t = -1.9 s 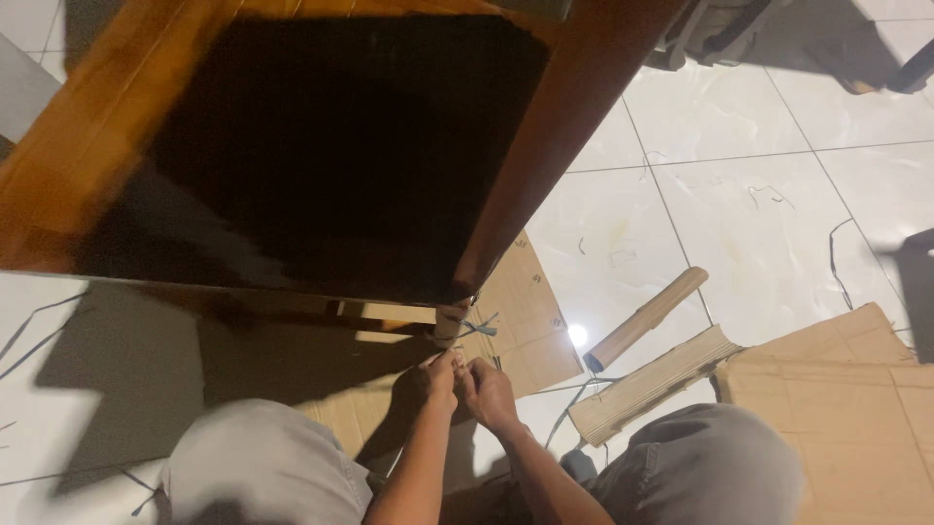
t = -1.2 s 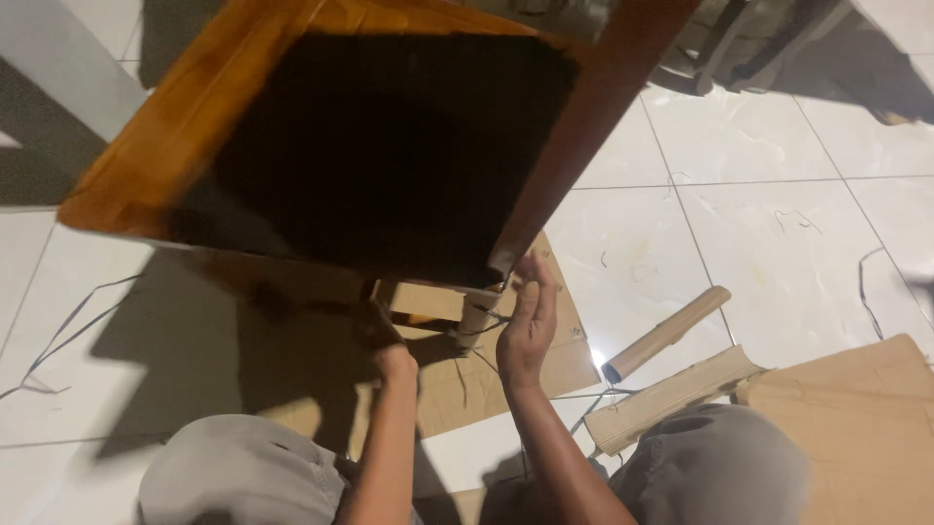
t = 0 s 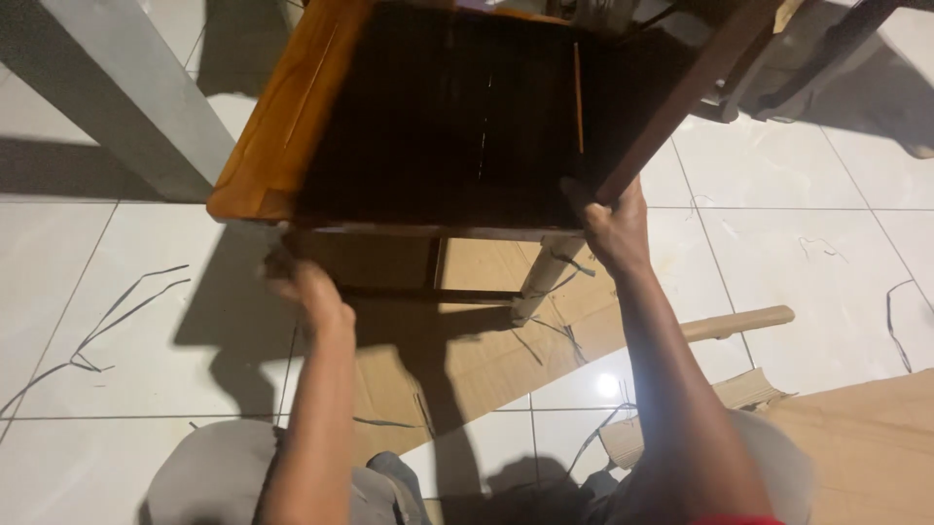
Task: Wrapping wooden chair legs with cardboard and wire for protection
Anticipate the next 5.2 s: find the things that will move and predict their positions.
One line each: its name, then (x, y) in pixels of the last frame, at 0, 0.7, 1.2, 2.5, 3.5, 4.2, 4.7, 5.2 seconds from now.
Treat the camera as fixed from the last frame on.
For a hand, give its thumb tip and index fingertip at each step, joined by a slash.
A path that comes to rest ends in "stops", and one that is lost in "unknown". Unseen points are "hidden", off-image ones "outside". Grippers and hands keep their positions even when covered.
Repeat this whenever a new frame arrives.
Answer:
varnished wooden chair: (438, 139) (440, 141) (449, 136) (449, 182) stops
rolled cardboard sleeve: (722, 325) (722, 325) (722, 325) (722, 325) (722, 325) (722, 325) (888, 239) (898, 228)
left hand: (288, 263)/(285, 270) (257, 165)/(248, 175) (279, 202)/(258, 200) (582, 395)/(568, 360) (611, 430)/(606, 402) (612, 403)/(604, 373) (615, 393)/(605, 369) (617, 394)/(607, 368)
right hand: (553, 192)/(579, 189) (586, 216)/(593, 202) (599, 189)/(602, 185) (598, 308)/(605, 300) (652, 412)/(657, 410) (678, 322)/(705, 310) (681, 312)/(690, 316) (676, 316)/(693, 307)

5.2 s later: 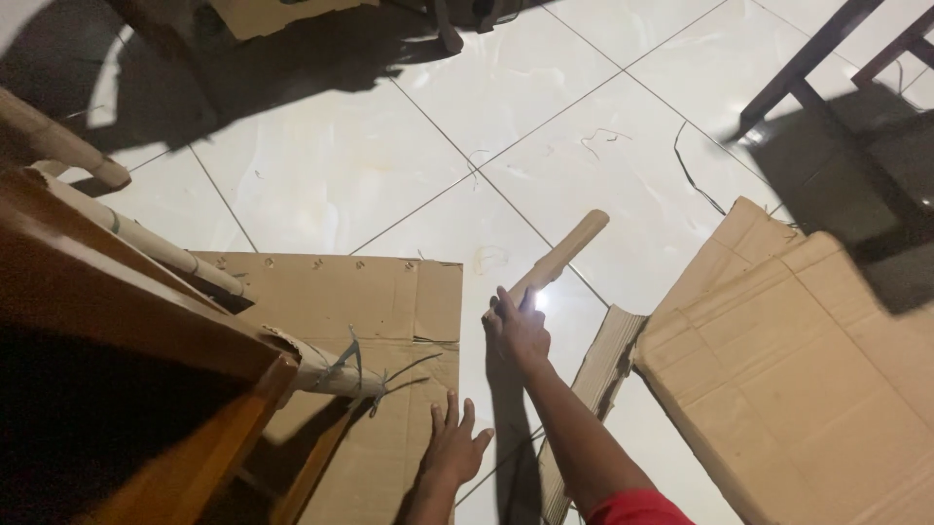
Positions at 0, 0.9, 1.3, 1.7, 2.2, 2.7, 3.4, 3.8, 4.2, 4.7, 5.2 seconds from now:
rolled cardboard sleeve: (552, 265) (485, 378) (423, 434) (349, 499) outside outside (294, 504) (277, 501) (281, 489) (283, 480) (286, 484)
left hand: (487, 430)/(467, 401) (456, 418)/(455, 410) (436, 458)/(429, 444) (367, 524)/outside outside outside outside outside outside/(251, 522) (255, 515)/(268, 515) outside/(258, 523)
right hand: (490, 317)/(502, 294) (466, 467)/(476, 436) outside outside outside (357, 517)/(352, 500) (291, 482)/(321, 448) (273, 475)/(308, 442) (283, 466)/(307, 444) (280, 450)/(317, 430) (296, 453)/(316, 448)

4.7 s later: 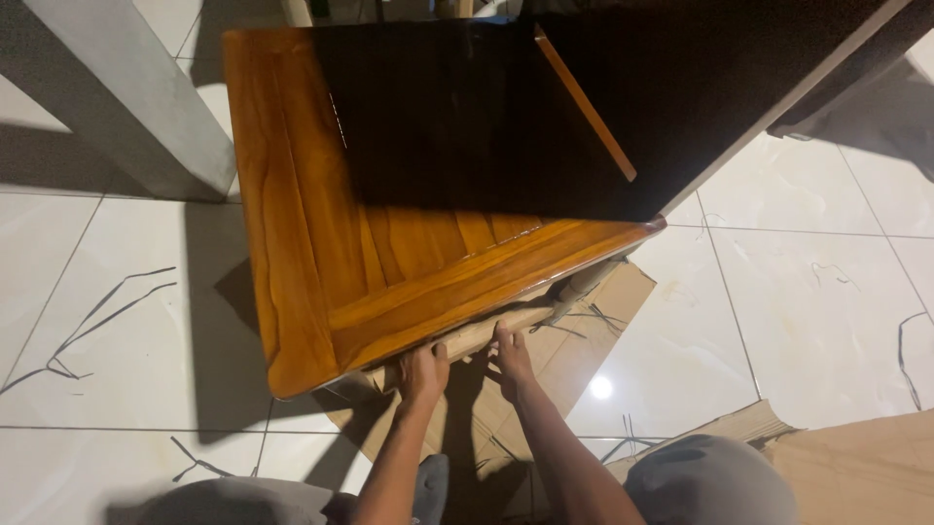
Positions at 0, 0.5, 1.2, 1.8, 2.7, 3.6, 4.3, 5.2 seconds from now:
varnished wooden chair: (445, 193) (445, 193) (445, 193) (445, 193) (445, 193) (445, 193) (445, 193) (437, 176)
rolled cardboard sleeve: (467, 340) (466, 344) (467, 336) (467, 340) (467, 340) (480, 358) (478, 362) (471, 381)
thin wire tie: (504, 448) (504, 448) (500, 414) (557, 427) (527, 382) (580, 429) (545, 415) (511, 417)
left hand: (441, 347)/(437, 355) (445, 367)/(437, 354) (456, 367)/(444, 341) (497, 461)/(492, 446) (521, 380)/(521, 371) (525, 358)/(532, 325) (515, 347)/(501, 327) (375, 401)/(351, 397)
right hand: (498, 316)/(507, 326) (492, 329)/(496, 338) (498, 402)/(497, 405) (555, 423)/(556, 425) (534, 397)/(530, 399) (583, 431)/(573, 439) (548, 419)/(541, 429) (514, 414)/(514, 424)

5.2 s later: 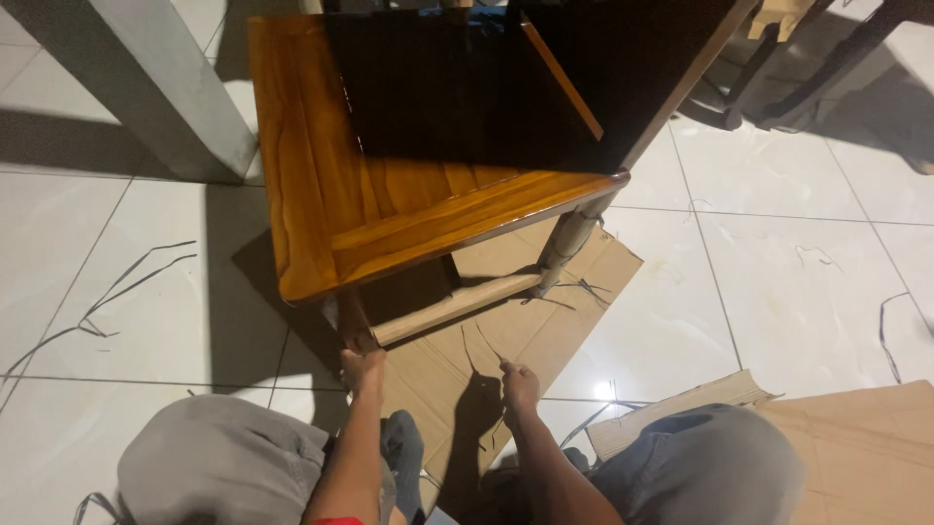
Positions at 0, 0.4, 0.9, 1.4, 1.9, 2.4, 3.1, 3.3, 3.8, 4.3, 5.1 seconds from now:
varnished wooden chair: (435, 146) (440, 155) (434, 164) (419, 167) (416, 181) stops
rolled cardboard sleeve: (455, 305) (455, 305) (455, 305) (473, 310) (474, 318) (481, 314) (530, 289) (529, 295) (467, 336) stops
thin wire tie: (501, 362) (503, 361) (509, 361) (528, 363) (541, 350) (522, 305) (522, 302) (521, 303) (518, 311) (527, 301) (527, 308)
left hand: (380, 354)/(358, 352) (373, 363)/(363, 362) (391, 386)/(378, 391) (511, 328)/(517, 309) (501, 309)/(503, 287) (511, 316)/(509, 296) (510, 307)/(508, 306) (507, 312)/(507, 306) (500, 311)/(506, 297) (502, 317)/(507, 297) (504, 320)/(501, 294)
right hand: (504, 363)/(504, 372) (506, 361)/(508, 372) (517, 362)/(512, 372) (534, 368)/(526, 372) (550, 355)/(542, 365) (529, 294)/(521, 302) (519, 294)/(520, 303) (519, 293)/(520, 304) (521, 304)/(521, 317) (532, 286)/(533, 295) (546, 298)/(544, 292)

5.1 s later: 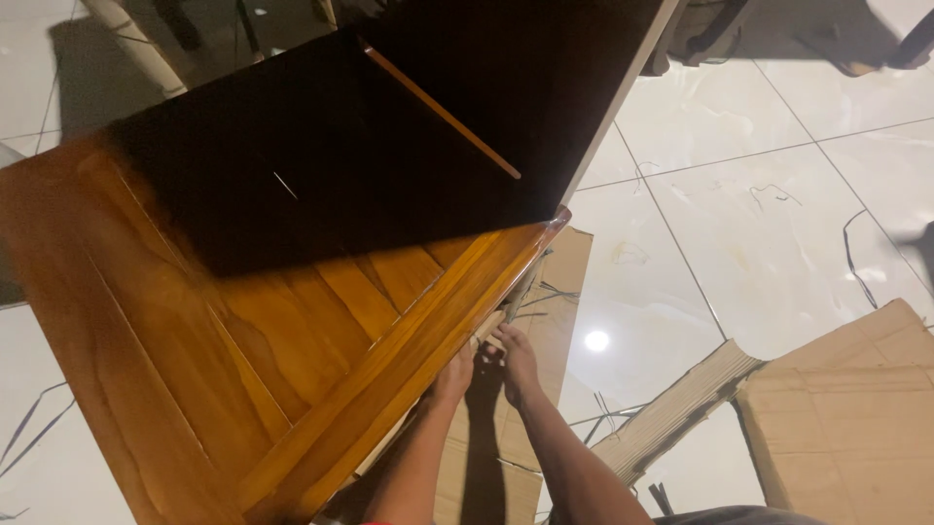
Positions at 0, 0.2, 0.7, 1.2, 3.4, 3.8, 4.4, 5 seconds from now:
rolled cardboard sleeve: (420, 404) (425, 402) (479, 347) (476, 347) (487, 330) (426, 402) (419, 409) (420, 401)
left hand: (464, 355)/(453, 329) (461, 349)/(450, 335) (458, 349)/(454, 339) (457, 347)/(456, 335) (478, 340)/(474, 330) (461, 349)/(459, 324) (460, 356)/(466, 335) (463, 356)/(455, 342)
right hand: (500, 335)/(497, 325) (484, 357)/(481, 324) (475, 354)/(473, 360) (485, 355)/(480, 361) (488, 354)/(482, 349) (481, 346)/(478, 346) (480, 343)/(482, 341) (484, 338)/(484, 346)

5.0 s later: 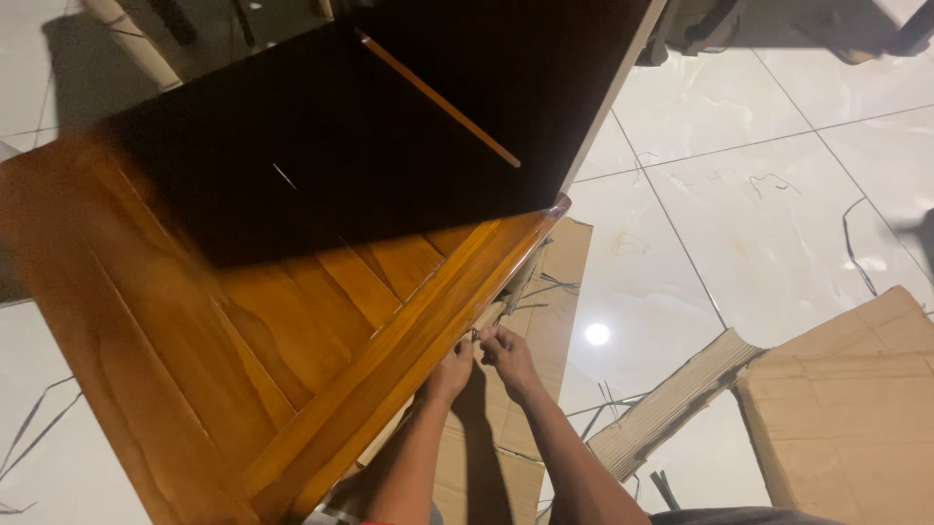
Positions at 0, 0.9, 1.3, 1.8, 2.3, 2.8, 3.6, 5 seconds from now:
left hand: (462, 350)/(453, 336) (465, 347)/(447, 335) (464, 340)/(455, 335) (447, 346)/(445, 337) (452, 353)/(459, 326) (451, 350)/(452, 331) (449, 348)/(450, 340) (453, 342)/(468, 320)

